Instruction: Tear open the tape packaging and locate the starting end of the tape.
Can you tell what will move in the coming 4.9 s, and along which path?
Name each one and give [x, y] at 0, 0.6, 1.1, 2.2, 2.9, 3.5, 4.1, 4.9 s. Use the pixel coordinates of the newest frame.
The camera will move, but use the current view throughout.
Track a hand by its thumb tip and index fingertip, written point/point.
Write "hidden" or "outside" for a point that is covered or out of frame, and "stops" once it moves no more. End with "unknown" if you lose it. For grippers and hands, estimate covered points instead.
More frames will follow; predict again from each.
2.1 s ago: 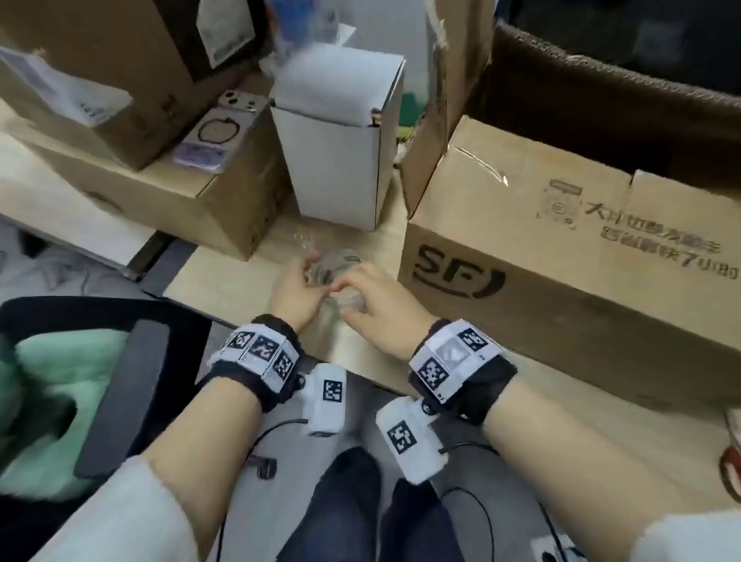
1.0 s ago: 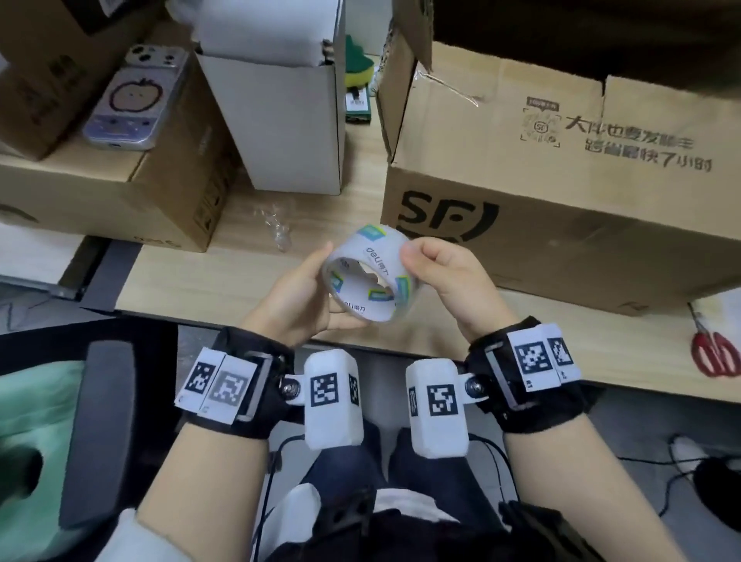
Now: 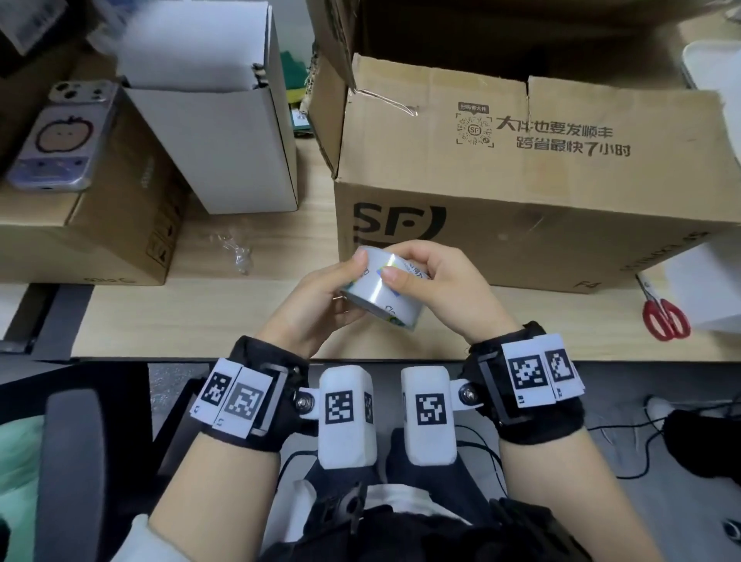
roll of clear packing tape: [386, 286] [390, 295] [389, 294] [377, 281] [373, 279] [372, 284] [373, 274] [368, 284]
left hand: [368, 251]/[390, 263] [355, 266]/[368, 262] [355, 266]/[359, 259] [383, 269]/[399, 276] [378, 266]/[399, 272] [371, 260]/[394, 270] [364, 270]/[387, 266] [364, 259]/[386, 256]
right hand: [378, 268]/[372, 262] [393, 295]/[386, 276] [401, 317]/[391, 293] [399, 268]/[406, 269] [395, 277]/[396, 243] [383, 283]/[387, 237] [394, 267]/[397, 259] [391, 279]/[392, 253]

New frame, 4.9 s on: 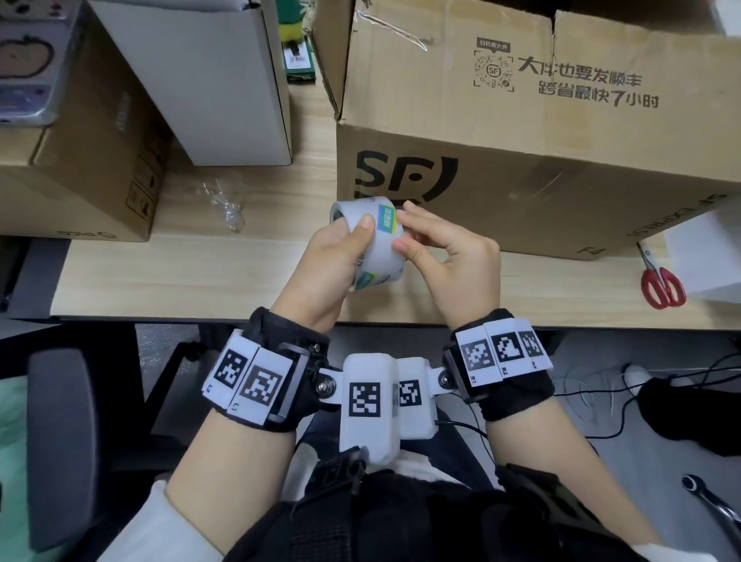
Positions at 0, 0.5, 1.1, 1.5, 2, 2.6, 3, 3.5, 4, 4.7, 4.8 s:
roll of clear packing tape: [370, 242] [373, 244] [370, 255] [363, 253] [366, 259] [342, 255] [343, 250] [239, 268] [266, 249] [278, 257] [280, 256]
left hand: [367, 215]/[390, 213] [375, 216]/[392, 216] [368, 224]/[386, 228] [358, 222]/[380, 224] [364, 227]/[383, 233] [351, 228]/[368, 232] [354, 242]/[367, 237] [252, 258]/[260, 246] [251, 227]/[281, 224] [272, 235]/[297, 225] [275, 234]/[298, 226]
right hand: [396, 236]/[398, 209] [400, 234]/[403, 239] [392, 232]/[395, 249] [368, 262]/[374, 221] [379, 250]/[385, 256] [384, 244]/[381, 225] [372, 251]/[376, 233] [279, 245]/[271, 244] [279, 250]/[269, 235] [298, 242]/[291, 236] [301, 241]/[296, 240]

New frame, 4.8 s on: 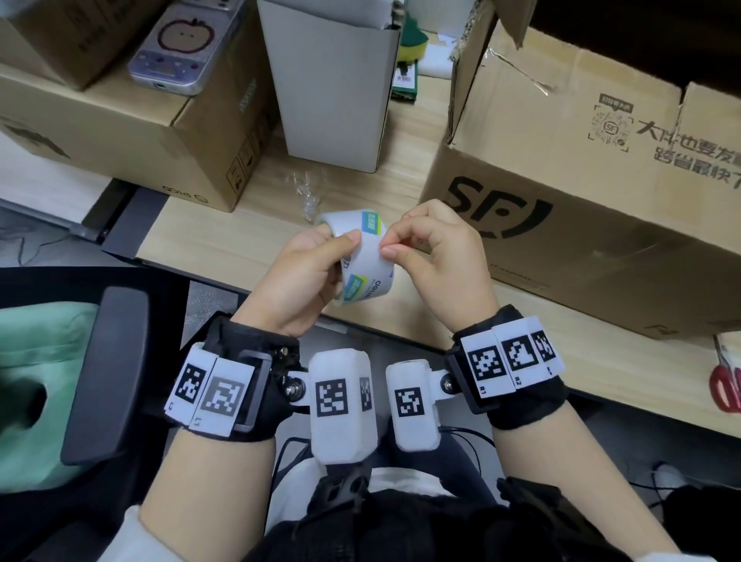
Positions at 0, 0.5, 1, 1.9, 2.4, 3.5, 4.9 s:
roll of clear packing tape: [359, 255] [378, 243] [372, 237] [371, 245] [371, 248] [375, 265] [427, 264]
left hand: [362, 234]/[382, 232] [373, 216]/[402, 219] [371, 215]/[394, 209] [372, 220]/[397, 222] [382, 227]/[394, 221] [397, 262]/[408, 250] [419, 257]/[434, 241]
right hand: [382, 246]/[378, 244] [406, 235]/[404, 225] [399, 234]/[393, 203] [389, 239]/[387, 232] [385, 246]/[395, 234] [419, 264]/[411, 192] [413, 258]/[420, 217]

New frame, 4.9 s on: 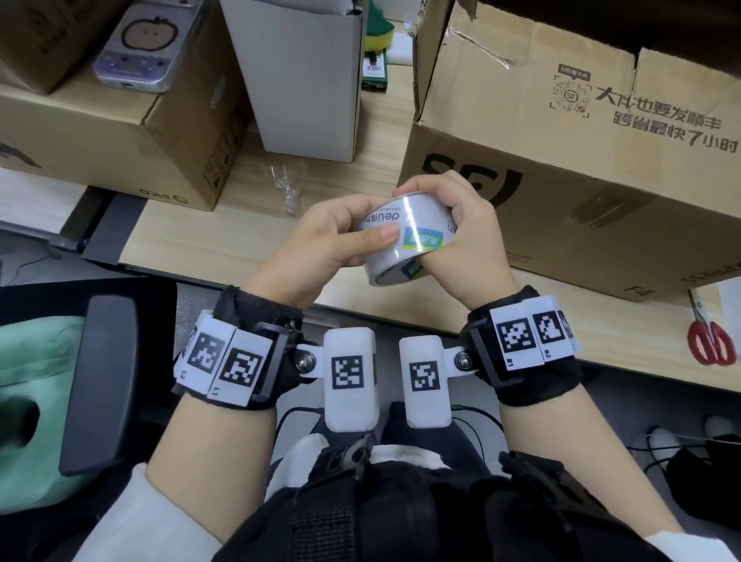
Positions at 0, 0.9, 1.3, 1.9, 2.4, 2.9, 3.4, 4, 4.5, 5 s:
roll of clear packing tape: [405, 239] [409, 237] [413, 232] [413, 248] [423, 263] [426, 278] [452, 262] [439, 272] [421, 297] [430, 289]
small scrap of clear film: hidden hidden hidden hidden hidden hidden hidden hidden [400, 142] [449, 219]
left hand: [397, 231]/[411, 215] [377, 243]/[408, 222] [410, 214]/[423, 214] [421, 210]/[427, 190] [432, 225]/[435, 223] [431, 229]/[424, 240] [433, 215]/[432, 222] [450, 234]/[429, 216] [398, 182]/[391, 131] [437, 266]/[450, 230]
right hand: [393, 234]/[395, 193] [396, 241]/[393, 195] [399, 227]/[401, 190] [410, 224]/[429, 184] [409, 236]/[428, 199] [418, 260]/[422, 215] [456, 256]/[461, 221] [441, 250]/[443, 226] [428, 274]/[428, 252] [435, 262]/[434, 235]

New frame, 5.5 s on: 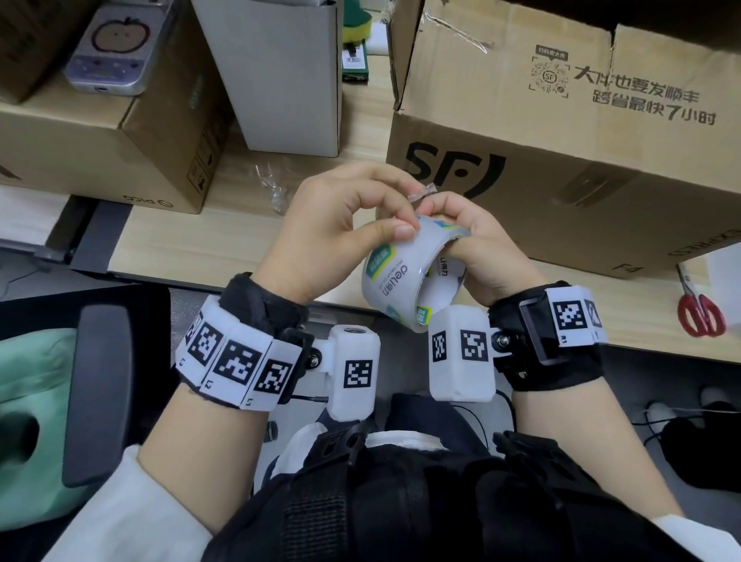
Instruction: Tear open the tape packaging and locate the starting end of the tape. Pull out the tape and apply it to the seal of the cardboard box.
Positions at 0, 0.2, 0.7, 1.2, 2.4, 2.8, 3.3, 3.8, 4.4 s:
roll of clear packing tape: [413, 273] [400, 272] [355, 288] [273, 301] [222, 287] [231, 295] [223, 295] [222, 287] [209, 272]
small scrap of clear film: [424, 192] [420, 184] [355, 214] [283, 185] hidden hidden hidden hidden hidden
left hand: [411, 226]/[417, 221] [403, 212]/[410, 215] [355, 233]/[352, 231] [257, 255]/[255, 257] [191, 250]/[191, 246] [198, 258]/[197, 255] [190, 260]/[189, 256] [194, 253]/[191, 248] [179, 227]/[177, 228]
right hand: [420, 251]/[420, 221] [404, 260]/[403, 228] [357, 214]/[358, 193] [286, 190]/[280, 185] [279, 196]/[273, 169] [279, 181]/[271, 180] [268, 183]/[267, 190] [276, 192]/[276, 175] [270, 174]/[278, 191]

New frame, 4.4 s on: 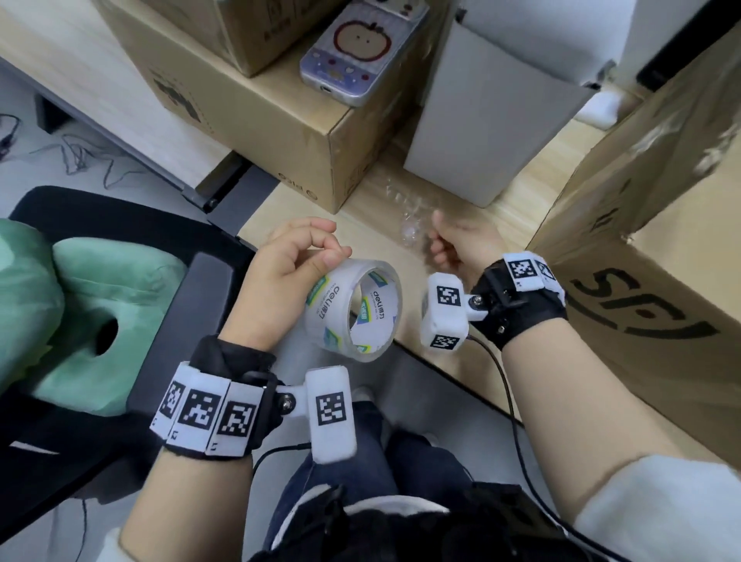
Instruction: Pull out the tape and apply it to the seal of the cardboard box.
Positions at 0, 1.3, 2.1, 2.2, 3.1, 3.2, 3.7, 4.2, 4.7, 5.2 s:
roll of clear packing tape: [353, 308] [333, 331] [355, 323] [365, 319] [340, 323] [366, 316] outside outside outside outside
left hand: [343, 252]/[344, 255] [316, 280]/[321, 282] [344, 269]/[349, 271] [355, 267]/[359, 268] [331, 266]/[335, 269] [361, 258]/[369, 262] [700, 161]/[740, 189] unknown
right hand: [428, 212]/[429, 234] [412, 235]/[429, 213] [434, 214]/[433, 209] [436, 210]/[434, 207] [428, 224]/[434, 220] [452, 225]/[456, 226] outside outside outside outside

